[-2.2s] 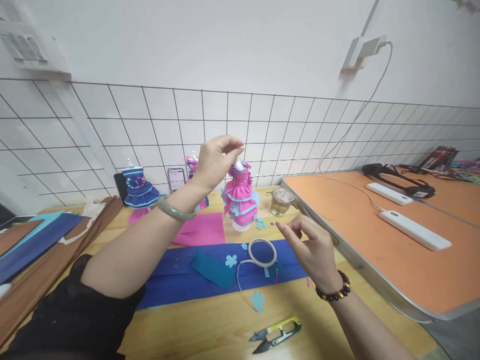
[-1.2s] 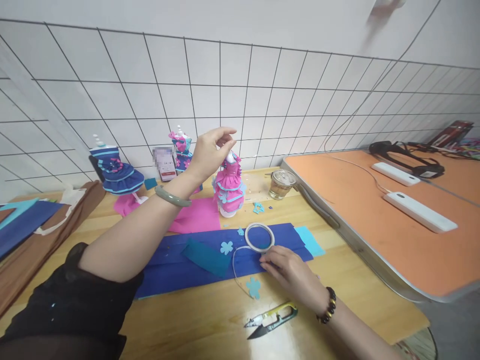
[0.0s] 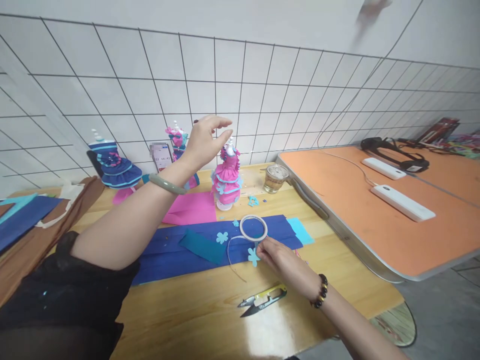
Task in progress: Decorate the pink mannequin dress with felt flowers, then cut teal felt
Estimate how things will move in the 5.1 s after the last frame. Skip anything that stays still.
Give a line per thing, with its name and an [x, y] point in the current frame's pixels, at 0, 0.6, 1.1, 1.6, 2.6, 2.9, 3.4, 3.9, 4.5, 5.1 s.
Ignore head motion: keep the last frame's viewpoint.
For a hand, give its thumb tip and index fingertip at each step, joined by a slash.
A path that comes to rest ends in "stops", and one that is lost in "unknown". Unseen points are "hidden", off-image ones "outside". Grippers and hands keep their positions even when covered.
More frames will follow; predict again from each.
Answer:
light blue felt flower: [253, 256] [237, 208] [234, 199] [233, 180] [231, 167] [232, 166] [232, 166] [232, 169] hidden hidden
left hand: [230, 132]/[234, 126] [238, 214]/[236, 207] [236, 204]/[235, 206] [225, 153]/[226, 141] [232, 140]/[236, 139] [232, 140]/[236, 139] [231, 140]/[235, 138] [229, 139]/[233, 137] [229, 137]/[233, 136] [234, 139]/[238, 137]
right hand: [260, 251]/[262, 262] [245, 209]/[242, 212] [239, 202]/[242, 188] [238, 181]/[234, 180] [234, 169]/[234, 169] [234, 167]/[233, 167] [232, 166]/[240, 162] [233, 167]/[238, 165] [239, 170]/[243, 167] [247, 181]/[241, 178]

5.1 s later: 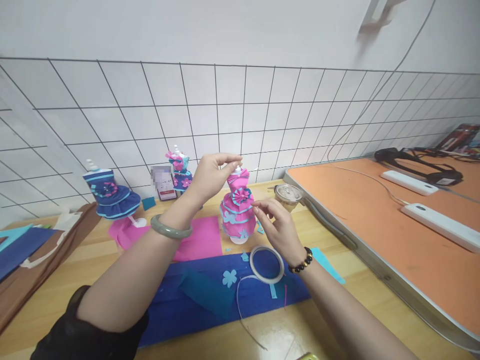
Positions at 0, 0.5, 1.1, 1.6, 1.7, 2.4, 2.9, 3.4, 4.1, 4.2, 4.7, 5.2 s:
light blue felt flower: [229, 278] [229, 278] [229, 278] [229, 278] [229, 278] [236, 267] [244, 252] [225, 264] [219, 271] stops
left hand: [240, 164]/[245, 160] [242, 165]/[248, 161] [241, 166]/[247, 162] [238, 171]/[245, 166] [237, 172]/[244, 162] [227, 166]/[228, 154] [234, 250]/[234, 244] [227, 261]/[228, 264] [220, 268]/[219, 270] [218, 269]/[217, 262] [245, 290]/[238, 293] [249, 275]/[241, 286]
right hand: [257, 210]/[251, 207] [262, 217]/[256, 213] [257, 215]/[250, 211] [252, 258]/[249, 260] [250, 269]/[246, 269] [241, 266]/[237, 269] [246, 252]/[244, 247] [269, 266]/[261, 258] [261, 282]/[254, 282] [261, 281]/[256, 281] [261, 280]/[264, 282] [268, 277]/[268, 278]

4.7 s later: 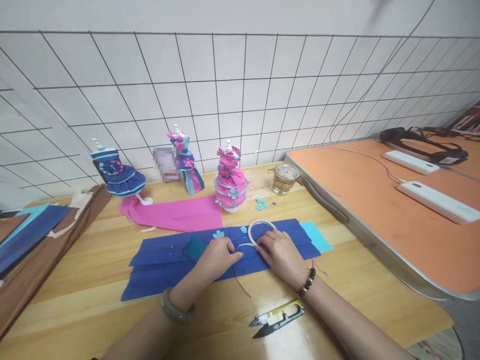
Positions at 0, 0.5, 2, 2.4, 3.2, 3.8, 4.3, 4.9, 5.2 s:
yellow thread snips: [278, 317] [278, 317] [278, 317] [278, 317] [278, 317] [270, 321] [286, 309] [271, 244] [271, 244]
left hand: [242, 253]/[235, 256] [245, 240]/[238, 250] [253, 251]/[246, 242] [261, 249]/[250, 227] [259, 251]/[253, 224] [260, 250]/[250, 219] [259, 250]/[247, 218] stops
right hand: [256, 246]/[259, 249] [262, 243]/[263, 245] [259, 239]/[256, 243] [258, 239]/[255, 245] [260, 236]/[252, 238] [276, 320]/[272, 309] [305, 309]/[286, 302] [273, 242]/[278, 253] [270, 241]/[276, 252]

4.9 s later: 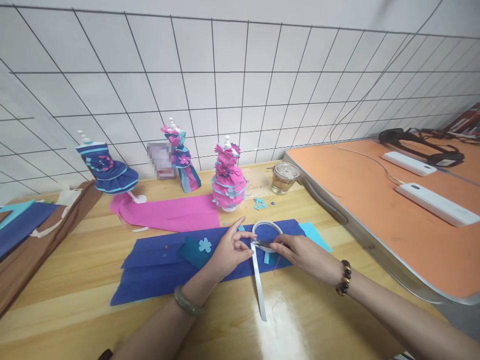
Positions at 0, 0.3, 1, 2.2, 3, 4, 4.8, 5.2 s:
yellow thread snips: [270, 246] [270, 246] [270, 247] [285, 278] [285, 320] stops
left hand: [256, 252]/[244, 216] [257, 253]/[245, 217] [257, 254]/[246, 216] [248, 250]/[240, 211] [254, 254]/[247, 216] [256, 256]/[256, 225] [260, 245]/[262, 253] [262, 244]/[266, 254]
right hand: [273, 244]/[277, 255] [269, 244]/[275, 254] [266, 243]/[273, 254] [287, 279]/[284, 282] [274, 254]/[268, 242] [267, 249]/[267, 252] [268, 255]/[257, 246] [265, 249]/[258, 246]

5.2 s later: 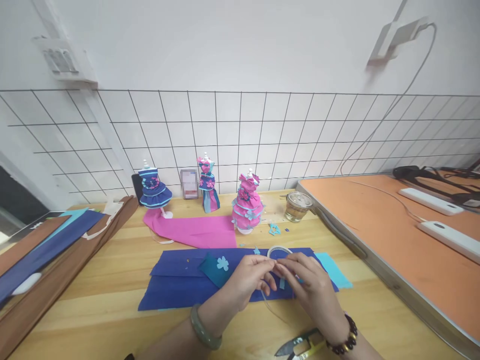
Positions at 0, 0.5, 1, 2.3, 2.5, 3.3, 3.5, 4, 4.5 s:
left hand: [279, 261]/[284, 273] [278, 257]/[280, 267] [285, 262]/[288, 283] [280, 258]/[289, 285] [283, 261]/[290, 287] [278, 257]/[287, 281] [267, 245]/[266, 253] [257, 175]/[255, 165] [256, 166]/[255, 165]
right hand: [282, 267]/[275, 265] [282, 265]/[278, 266] [281, 270]/[282, 276] [281, 275]/[285, 281] [280, 277]/[287, 281] [284, 271]/[285, 281] [289, 264]/[285, 271] [280, 246]/[278, 249] [277, 213]/[281, 216]

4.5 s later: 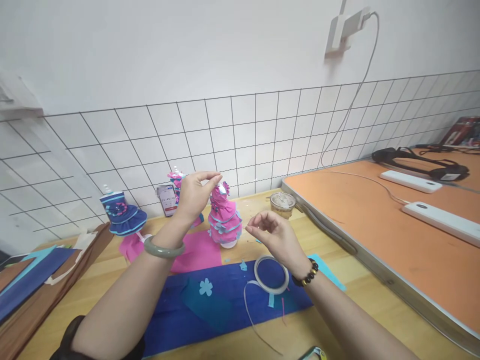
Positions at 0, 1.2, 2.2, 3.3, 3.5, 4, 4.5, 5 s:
pink dress mannequin: [224, 216] [250, 239] [249, 236] [232, 226] [233, 226] [231, 229] stops
left hand: [220, 177]/[222, 175] [251, 173]/[251, 174] [252, 174]/[254, 176] [225, 180]/[228, 179] [228, 182]/[229, 177] [224, 184]/[228, 178] [224, 187]/[223, 173] [202, 294]/[208, 284]
right hand: [248, 226]/[254, 228] [258, 218]/[254, 220] [257, 219]/[252, 222] [269, 208]/[264, 200] [267, 209]/[261, 201] [266, 211]/[259, 202] [268, 210]/[261, 202] [264, 221]/[258, 209]

